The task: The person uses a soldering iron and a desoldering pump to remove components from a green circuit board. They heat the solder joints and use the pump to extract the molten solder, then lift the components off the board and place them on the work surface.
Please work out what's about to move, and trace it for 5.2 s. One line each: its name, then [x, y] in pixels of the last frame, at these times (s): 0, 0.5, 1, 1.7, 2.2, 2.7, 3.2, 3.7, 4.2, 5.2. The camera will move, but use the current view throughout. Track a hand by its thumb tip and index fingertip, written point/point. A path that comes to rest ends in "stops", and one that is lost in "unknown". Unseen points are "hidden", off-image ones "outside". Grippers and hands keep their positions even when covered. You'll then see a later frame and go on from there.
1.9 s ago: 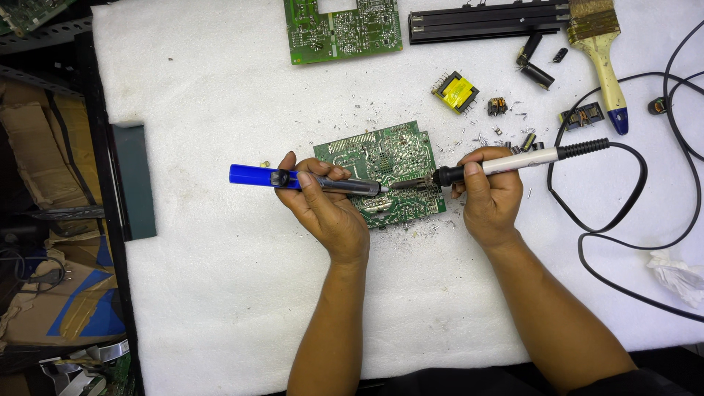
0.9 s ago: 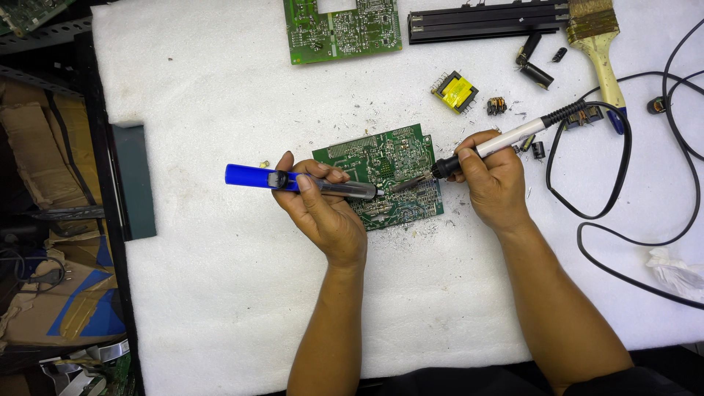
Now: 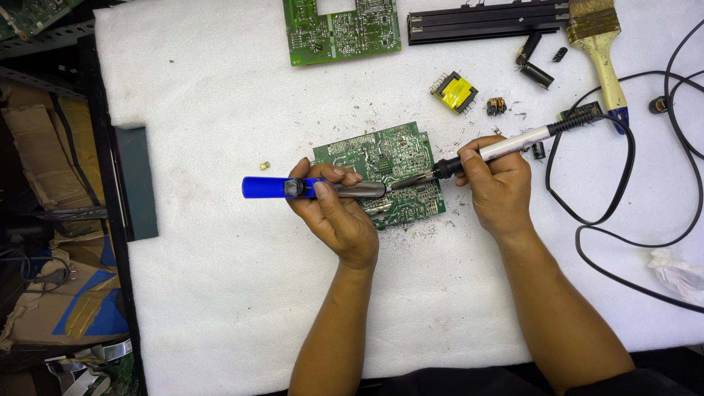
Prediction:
blue and silver desoldering pump: [315, 188] [294, 211] [267, 207] [292, 198] [287, 233] [290, 230] [293, 231] [252, 231] [292, 192] [299, 193]
white and black soldering iron: [495, 151] [517, 156] [501, 156] [493, 175] [450, 239] [442, 230] [441, 230] [435, 234] [514, 153] [495, 168]
left hand: [317, 187]/[305, 164] [296, 208]/[303, 182] [220, 195]/[237, 189] [238, 195]/[258, 168] [224, 248]/[246, 205] [227, 245]/[252, 200] [231, 248]/[257, 201] [191, 255]/[212, 212] [276, 186]/[267, 168] [296, 182]/[282, 167]
right hand: [466, 154]/[463, 158] [497, 146]/[489, 151] [480, 151]/[475, 156] [468, 175]/[463, 153] [424, 236]/[426, 230] [404, 237]/[420, 217] [405, 235]/[418, 214] [398, 241]/[413, 217] [510, 144]/[482, 145] [469, 159]/[462, 165]

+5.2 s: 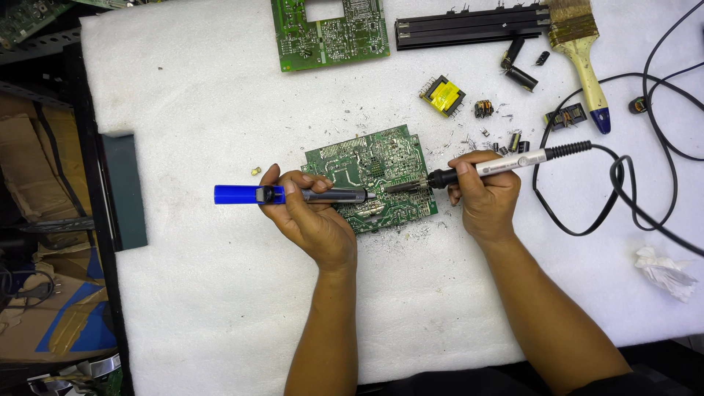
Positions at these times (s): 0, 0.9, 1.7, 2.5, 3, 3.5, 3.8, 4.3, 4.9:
blue and silver desoldering pump: [293, 196] [291, 195] [297, 196] [316, 195] [237, 216] [246, 214] [231, 201] [252, 193] [266, 192]
white and black soldering iron: [486, 168] [481, 165] [479, 165] [494, 153] [485, 156] [483, 153] [491, 149] [470, 151] [471, 152]
left hand: [290, 185]/[276, 170] [288, 185]/[274, 171] [293, 189]/[280, 172] [324, 187]/[312, 169] [166, 230]/[224, 215] [198, 201]/[205, 180] [205, 198]/[197, 180] [221, 186]/[222, 168] [261, 186]/[232, 166]
right hand: [460, 160]/[454, 165] [454, 160]/[451, 164] [454, 160]/[449, 164] [486, 142]/[473, 147] [468, 148]/[457, 155] [472, 142]/[460, 148] [473, 144]/[466, 136] [458, 150]/[460, 147] [460, 147]/[453, 147]

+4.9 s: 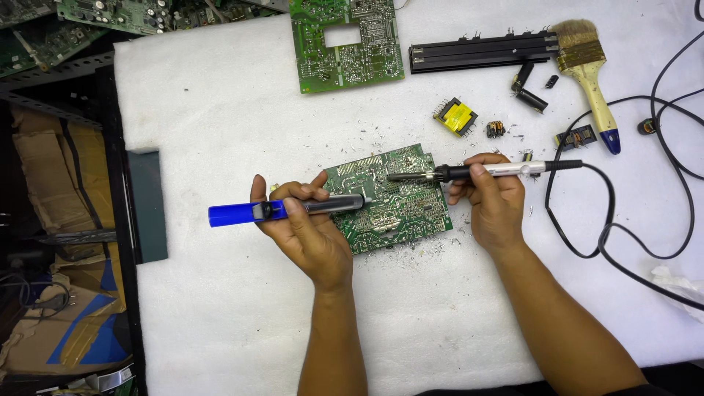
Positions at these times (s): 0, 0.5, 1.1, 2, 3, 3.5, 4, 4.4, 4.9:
blue and silver desoldering pump: [288, 208] [287, 207] [298, 203] [300, 204] [303, 205] [302, 205] [301, 207] [306, 204] [270, 215]
white and black soldering iron: [484, 171] [475, 177] [475, 178] [476, 183] [470, 225] [468, 231] [470, 229] [470, 228] [492, 198]
left hand: [285, 202]/[257, 183] [290, 202]/[260, 181] [302, 197]/[273, 178] [308, 195]/[280, 175] [311, 198]/[282, 179] [310, 198]/[282, 179] [309, 200]/[280, 178] [317, 194]/[287, 175] [269, 211]/[267, 182]
right hand: [473, 165]/[466, 165] [462, 173]/[454, 171] [463, 174]/[456, 173] [461, 180]/[457, 179] [444, 216]/[439, 210] [442, 222]/[434, 216] [443, 220]/[436, 215] [446, 218]/[438, 213] [477, 194]/[470, 191]

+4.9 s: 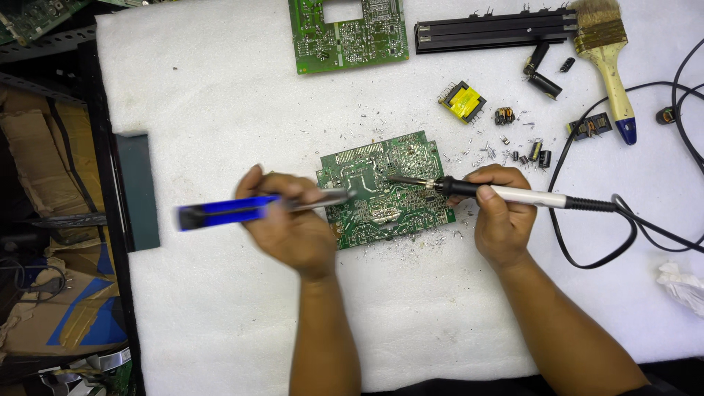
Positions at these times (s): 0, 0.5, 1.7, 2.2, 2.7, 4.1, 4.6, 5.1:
blue and silver desoldering pump: [264, 208] [218, 226] [236, 205] stops
white and black soldering iron: [499, 192] [495, 179] [437, 234] [433, 227] [433, 228] [426, 237] [424, 240] [421, 243]
left hand: [262, 205]/[260, 173] [179, 223]/[178, 194] [203, 202]/[203, 180] [218, 197]/[204, 179] [219, 198]/[203, 181] [230, 194]/[211, 178] [235, 191]/[212, 177] [237, 191]/[214, 177]
right hand: [484, 188]/[476, 184] [486, 173]/[475, 169] [413, 231]/[415, 219] [413, 227]/[413, 213] [413, 228]/[413, 212] [402, 235]/[397, 221] [401, 238]/[395, 225] [400, 241]/[392, 230]

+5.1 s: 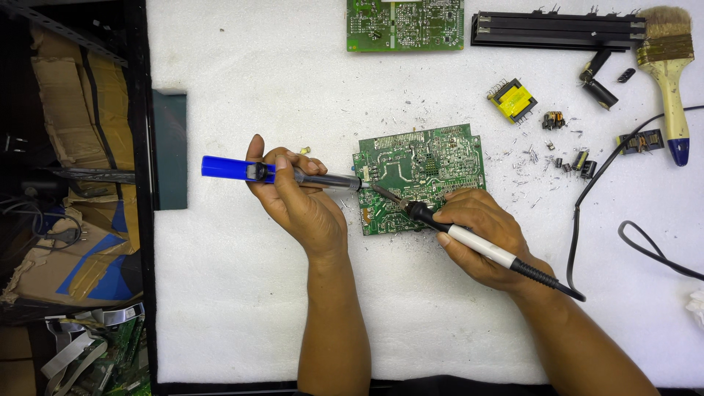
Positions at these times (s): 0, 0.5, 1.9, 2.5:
blue and silver desoldering pump: [282, 175] [285, 175] [266, 193] [272, 193]
left hand: [282, 158]/[259, 142] [286, 159]/[264, 141] [237, 195]/[251, 167] [241, 196]/[259, 168]

